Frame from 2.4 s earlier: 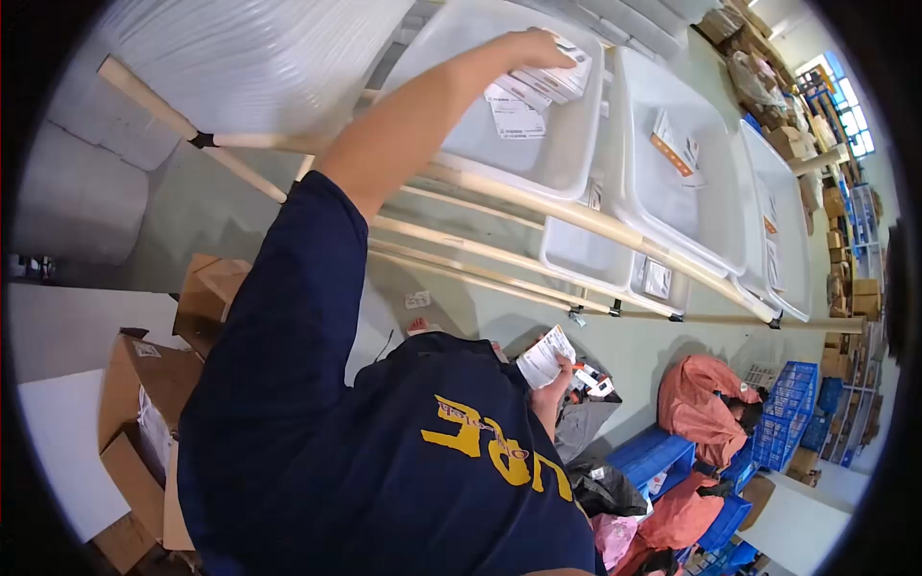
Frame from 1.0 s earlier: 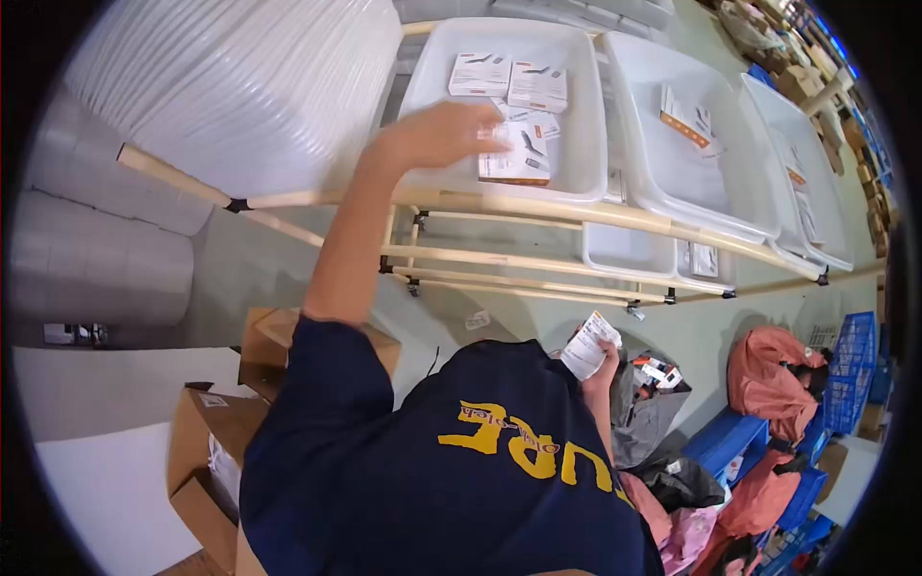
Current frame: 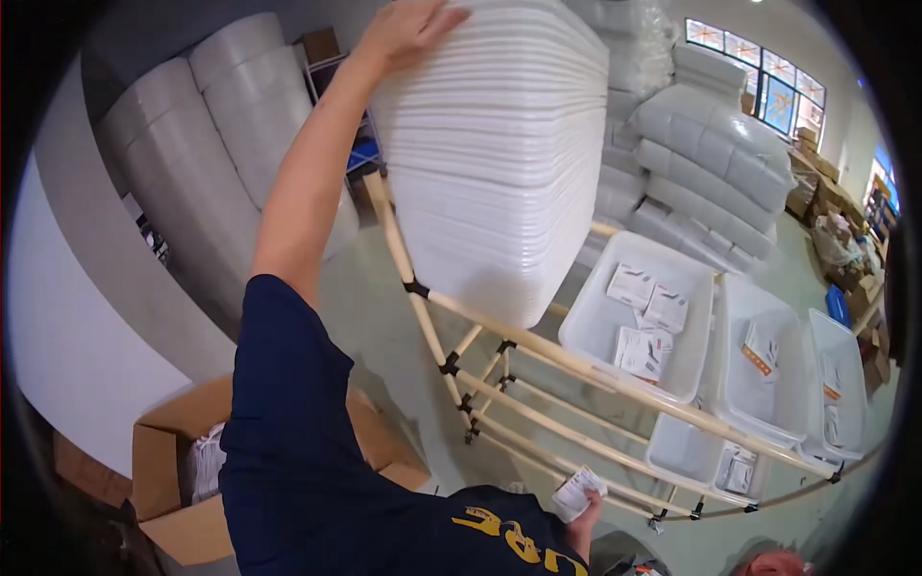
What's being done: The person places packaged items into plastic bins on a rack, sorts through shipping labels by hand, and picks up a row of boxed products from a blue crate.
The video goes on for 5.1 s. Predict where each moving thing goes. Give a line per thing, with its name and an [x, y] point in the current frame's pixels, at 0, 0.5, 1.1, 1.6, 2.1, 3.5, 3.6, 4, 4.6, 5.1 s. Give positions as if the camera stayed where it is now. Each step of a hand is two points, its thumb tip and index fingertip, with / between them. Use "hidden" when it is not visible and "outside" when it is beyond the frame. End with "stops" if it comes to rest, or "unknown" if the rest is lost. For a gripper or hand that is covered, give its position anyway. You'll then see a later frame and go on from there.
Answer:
stack of shipping labels: [578, 494] [589, 531] [596, 547] outside outside [611, 522] [609, 526] [606, 525] [607, 530] [601, 518]
white plastic bin: [497, 22] hidden hidden [425, 489] [576, 461] [605, 423] stops
folded shipping label strip marked 563A: hidden hidden hidden hidden hidden [616, 514] [609, 501] [599, 487] [605, 472] [601, 476]
left hand: [453, 24]/[444, 8] outside [432, 262]/[424, 144] [384, 496]/[379, 479] [542, 520]/[554, 501] [608, 501]/[610, 497] [604, 495]/[604, 493] [589, 479]/[588, 480] [590, 464]/[596, 459] [586, 469]/[594, 464]
right hand: [588, 494]/[584, 473] [601, 533]/[602, 515] [606, 552]/[607, 530] outside/[598, 570] outside [616, 524]/[624, 507] [614, 522]/[621, 505] [610, 521]/[619, 507] [613, 532]/[627, 511] [601, 525]/[625, 492]

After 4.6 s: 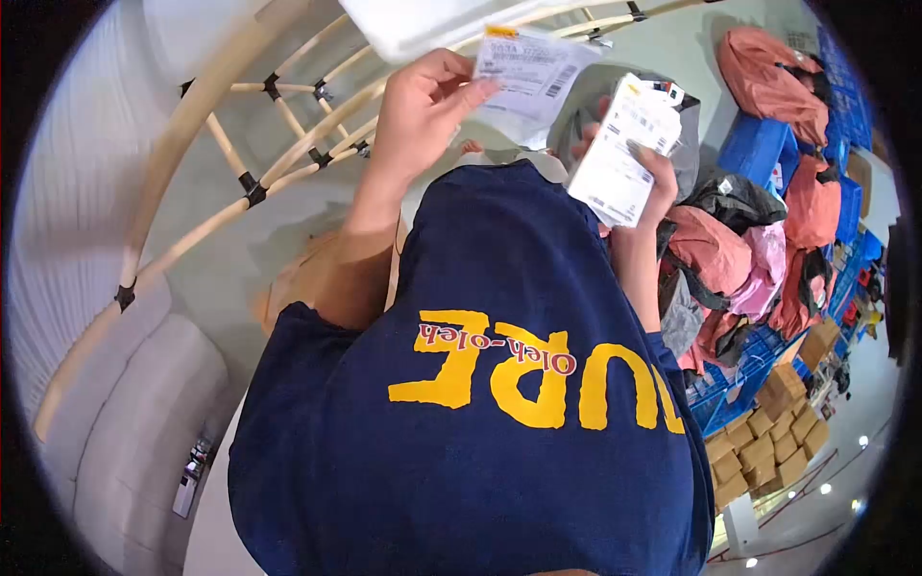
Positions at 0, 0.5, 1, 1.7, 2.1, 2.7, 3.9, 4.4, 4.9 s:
stack of shipping labels: [625, 151] [614, 165] [607, 180] [606, 199] [579, 199] [571, 163] [571, 155] [588, 138] [489, 130]
folded shipping label strip marked 563A: [530, 79] [540, 90] [550, 94] [527, 115] [504, 77] [490, 28] hidden outside outside
shipping label marked 640B: [624, 151] [612, 167] [603, 184] [601, 210] [573, 211] [567, 166] [568, 156] [585, 139] [489, 130]
left hand: [498, 100]/[496, 81] [501, 107]/[501, 89] [490, 102]/[514, 97] [413, 65]/[402, 38] [386, 57]/[375, 42] outside [529, 414]/[596, 370] [699, 311]/[728, 293] [137, 337]/[127, 362]
right hand: [641, 157]/[619, 99] [634, 192]/[598, 86] [613, 204]/[584, 125] [615, 228]/[577, 144] [585, 228]/[551, 137] [577, 176]/[564, 133] [584, 159]/[554, 116] [612, 158]/[570, 132] [499, 117]/[443, 124]

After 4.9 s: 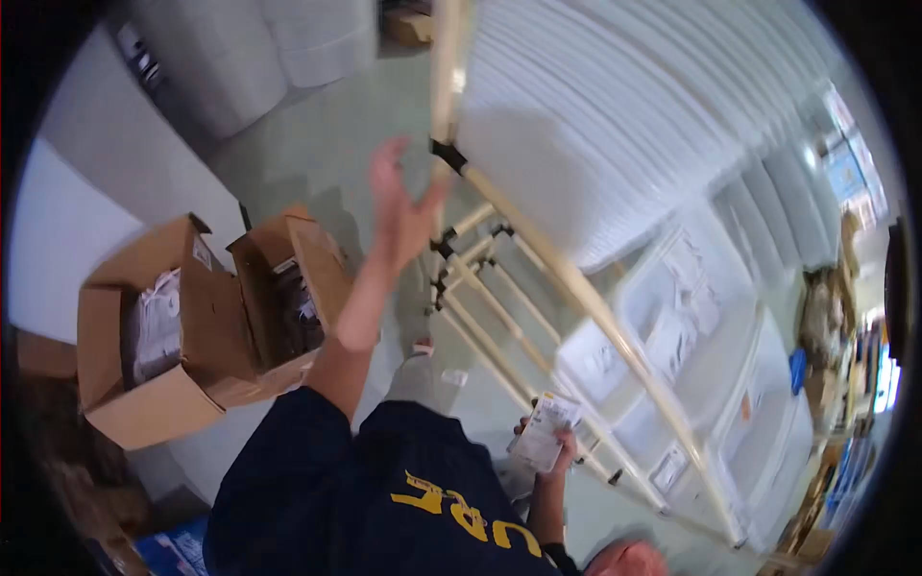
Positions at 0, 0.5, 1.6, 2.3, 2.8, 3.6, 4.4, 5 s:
stack of shipping labels: [545, 432] [451, 263] [400, 56] [411, 21] outside outside outside outside
shipping label marked 640B: [545, 432] [451, 263] [398, 56] [388, 11] outside outside outside outside
shipping label marked 386A: hidden hidden hidden [410, 21] outside outside outside outside
wheeled beige tube rack: [619, 338] [589, 289] [584, 149] [584, 149] [584, 149] [584, 149] hidden hidden
left hand: [443, 182]/[417, 149] [463, 126]/[464, 106] [387, 53]/[383, 57] [383, 10]/[385, 13] outside outside outside outside
right hand: [558, 435]/[538, 404] [462, 259]/[445, 250] [411, 51]/[405, 54] [414, 18]/[412, 19] outside outside outside outside

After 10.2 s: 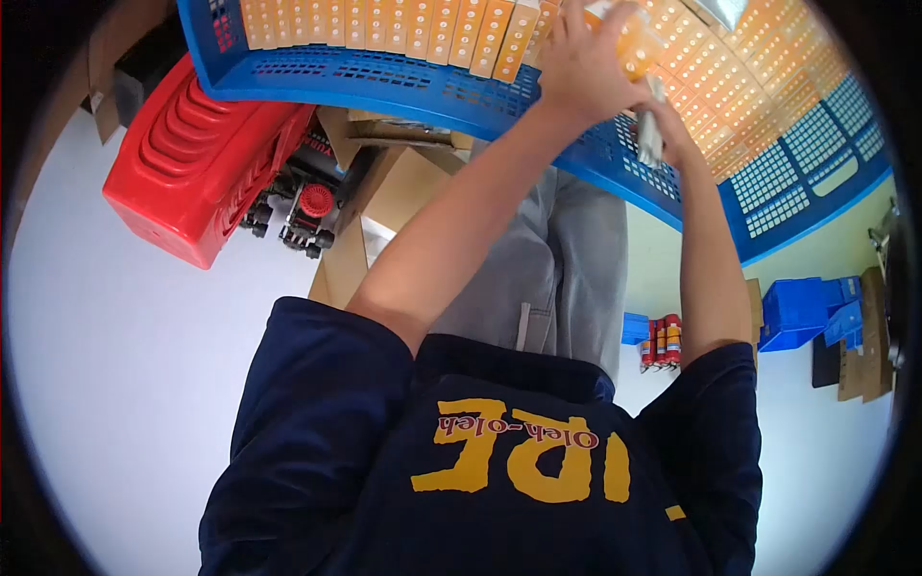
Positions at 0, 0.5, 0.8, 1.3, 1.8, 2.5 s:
stack of shipping labels: [651, 124] [594, 83] [609, 83] [630, 111] [702, 265] [566, 527]
row of orange and white product boxes: [396, 24] [435, 26] [436, 38] [477, 58] [497, 131] [594, 539]
left hand: [628, 75]/[616, 19] outside/[259, 5] [252, 3]/[233, 26] outside/[285, 0] [121, 128]/[151, 82] outside
right hand: [628, 98]/[622, 90] [586, 57]/[577, 54] [601, 64]/[586, 70] [627, 80]/[613, 82] [718, 257]/[710, 222] [560, 532]/[590, 520]

